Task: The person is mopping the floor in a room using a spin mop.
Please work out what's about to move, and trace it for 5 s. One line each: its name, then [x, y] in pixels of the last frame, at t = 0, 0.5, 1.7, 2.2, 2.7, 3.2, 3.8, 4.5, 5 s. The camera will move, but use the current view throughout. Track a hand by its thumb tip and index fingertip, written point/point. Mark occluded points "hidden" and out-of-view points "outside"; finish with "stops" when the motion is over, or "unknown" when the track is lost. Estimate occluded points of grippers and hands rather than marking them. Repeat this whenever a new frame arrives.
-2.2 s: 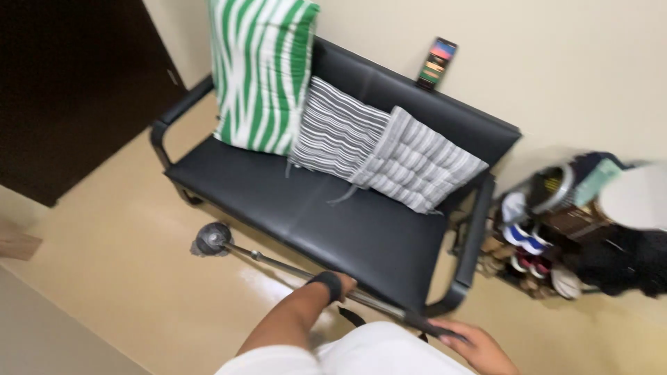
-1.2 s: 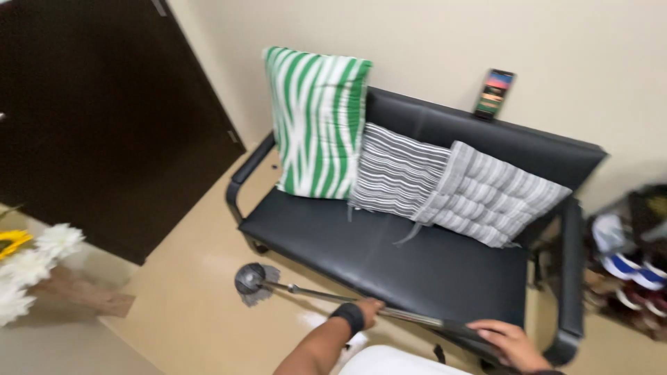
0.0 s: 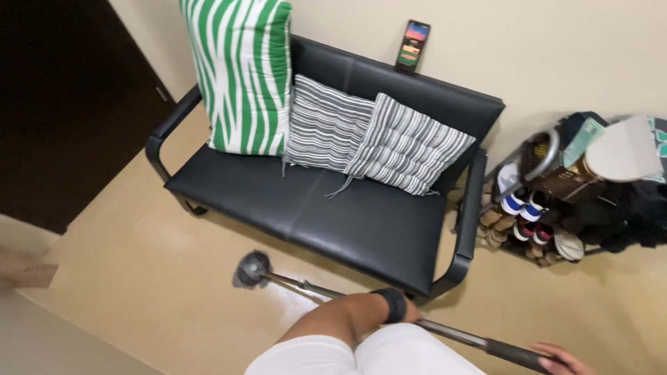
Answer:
spin mop with gray head and metal handle: [336, 295] [305, 287] [286, 259] [338, 289] [261, 245] [211, 225] [332, 273] [318, 270] [223, 228]
left hand: [418, 324]/[417, 320] [359, 308]/[363, 305] [334, 282]/[341, 273] [403, 331]/[408, 327] [297, 272]/[310, 254] [242, 252]/[251, 232] [388, 312]/[391, 303] [371, 296]/[375, 292] [248, 256]/[256, 234]
right hand: [537, 355]/[529, 341] [470, 335]/[463, 329] [429, 290]/[421, 286] outside/[542, 373] [399, 254]/[391, 257] [296, 234]/[291, 233] [509, 329]/[502, 322] [488, 316]/[477, 311] [309, 250]/[303, 246]

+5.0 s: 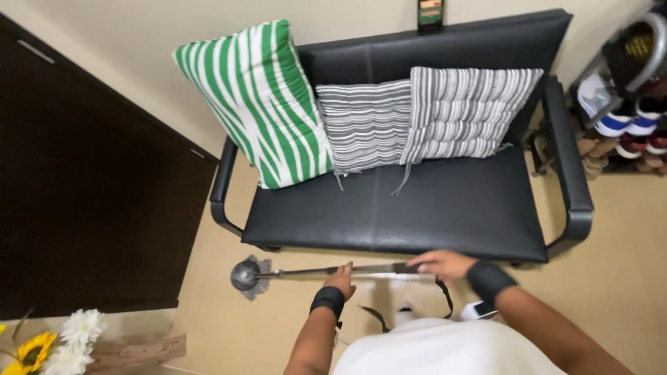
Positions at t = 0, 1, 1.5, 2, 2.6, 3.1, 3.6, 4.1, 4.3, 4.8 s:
spin mop with gray head and metal handle: [323, 271] [465, 298] [416, 279] [339, 271] [429, 283] [479, 295] [396, 287] [353, 289] [377, 293] [476, 285]
left hand: [354, 287]/[352, 262] [562, 320]/[561, 304] [464, 289]/[468, 278] [370, 290]/[366, 261] [466, 287]/[460, 279] [561, 318]/[559, 300] [449, 293]/[447, 276] [382, 297]/[379, 272] [404, 293]/[402, 276] [554, 309]/[548, 299]
right hand: [422, 268]/[411, 265] outside [646, 286]/[627, 283] [438, 266]/[426, 263] [622, 286]/[602, 278] outside [587, 256]/[572, 252] [464, 273]/[453, 268] [512, 278]/[499, 274] outside

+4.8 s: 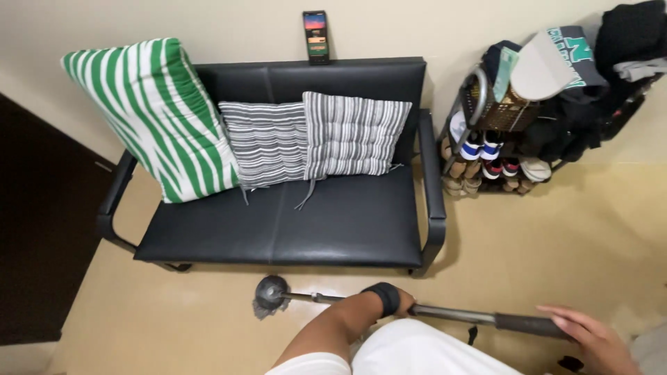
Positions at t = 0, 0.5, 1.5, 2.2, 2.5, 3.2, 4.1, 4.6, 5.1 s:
spin mop with gray head and metal handle: [342, 301] [315, 311] [285, 287] [385, 303] [354, 297] [212, 315] [381, 306] [291, 297] [193, 318]
left hand: [412, 321]/[410, 312] [360, 321]/[364, 313] [317, 296]/[317, 280] [440, 308]/[445, 298] [400, 301]/[401, 293] [251, 322]/[250, 308] [457, 309]/[455, 299] [342, 288]/[345, 276] [236, 312]/[236, 296]
right hand: [557, 318]/[541, 310] [490, 319]/[481, 318] [415, 292]/[406, 284] [627, 296]/[612, 292] [540, 264]/[529, 262] [287, 297]/[283, 295] [592, 269]/[578, 265] [401, 252]/[397, 255] [266, 286]/[263, 285]

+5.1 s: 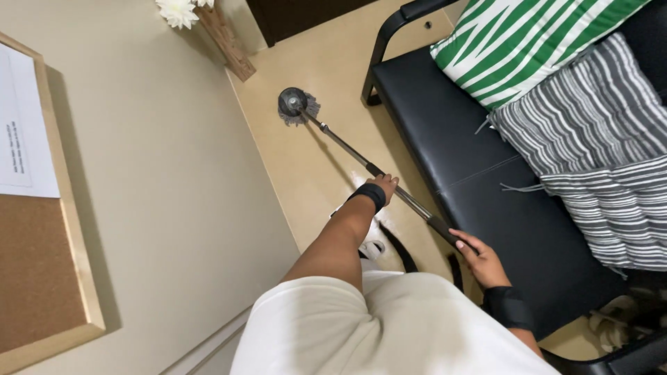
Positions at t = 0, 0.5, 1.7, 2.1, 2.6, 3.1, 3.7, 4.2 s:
spin mop with gray head and metal handle: [367, 165] [419, 248] [398, 190] [394, 196] [447, 285] [459, 310] [376, 198] [373, 192]
left hand: [385, 194]/[396, 181] [435, 286]/[442, 275] [398, 215]/[402, 210] [392, 217]/[403, 211] [461, 338]/[465, 340] [469, 357]/[476, 351] [383, 232]/[389, 221] [379, 226]/[388, 213]
right hand: [460, 243]/[453, 233] outside [487, 305]/[476, 294] [478, 309]/[473, 292] outside outside [472, 305]/[463, 290] [441, 285]/[442, 263]

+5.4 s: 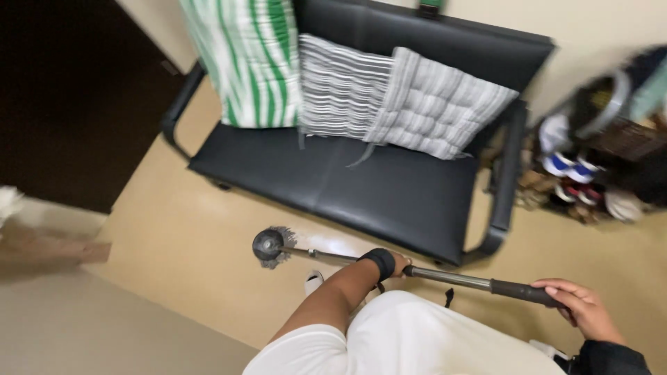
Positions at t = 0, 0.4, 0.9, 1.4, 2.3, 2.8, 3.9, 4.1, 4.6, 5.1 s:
spin mop with gray head and metal handle: [349, 260] [245, 236] [155, 218] [144, 186] [77, 199] [17, 173] [13, 127] [9, 132] stops
left hand: [404, 279]/[405, 270] [305, 239]/[311, 233] [226, 224]/[220, 217] [211, 203]/[212, 196] [122, 209]/[117, 204] [135, 190]/[130, 178] [97, 161]/[100, 157] [86, 171]/[97, 161] [64, 180]/[64, 154] [54, 182]/[58, 156]
right hand: [549, 291]/[536, 287] [395, 220]/[389, 222] [262, 204]/[258, 204] [247, 167]/[233, 166] [202, 146]/[186, 139] [55, 157]/[37, 151] [28, 189]/[15, 188] [30, 198]/[10, 189] [231, 248]/[238, 253] [207, 255]/[215, 256]

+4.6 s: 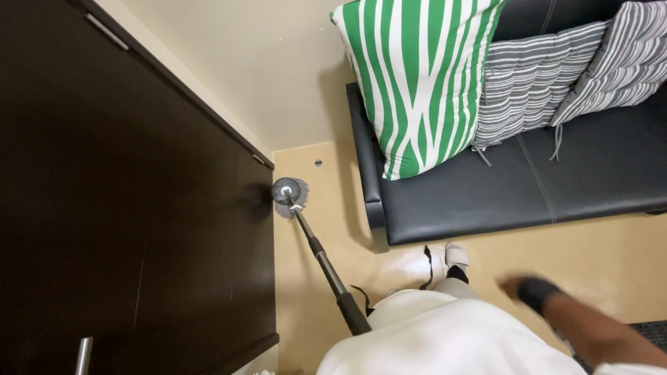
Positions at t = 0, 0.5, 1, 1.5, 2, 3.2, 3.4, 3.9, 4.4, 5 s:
spin mop with gray head and metal handle: [316, 247] [316, 247] [316, 247] [316, 247] [316, 247] [380, 210] [369, 214] [329, 265] [337, 260] [336, 265]
left hand: [321, 276]/[309, 249] [310, 283]/[303, 254] [309, 289]/[301, 258] [311, 290]/[303, 258] [314, 308]/[305, 271] [400, 212]/[399, 204] [393, 220]/[395, 212] [326, 306]/[338, 300] [336, 299]/[348, 292] [338, 302]/[347, 297]
right hand: [489, 271]/[492, 274] [483, 289]/[482, 287] [483, 297]/[478, 289] [475, 286]/[468, 272] [463, 271]/[455, 254] [449, 201]/[427, 213] [450, 202]/[427, 212] [470, 179]/[456, 186] [464, 189]/[455, 196] [463, 199]/[454, 205]

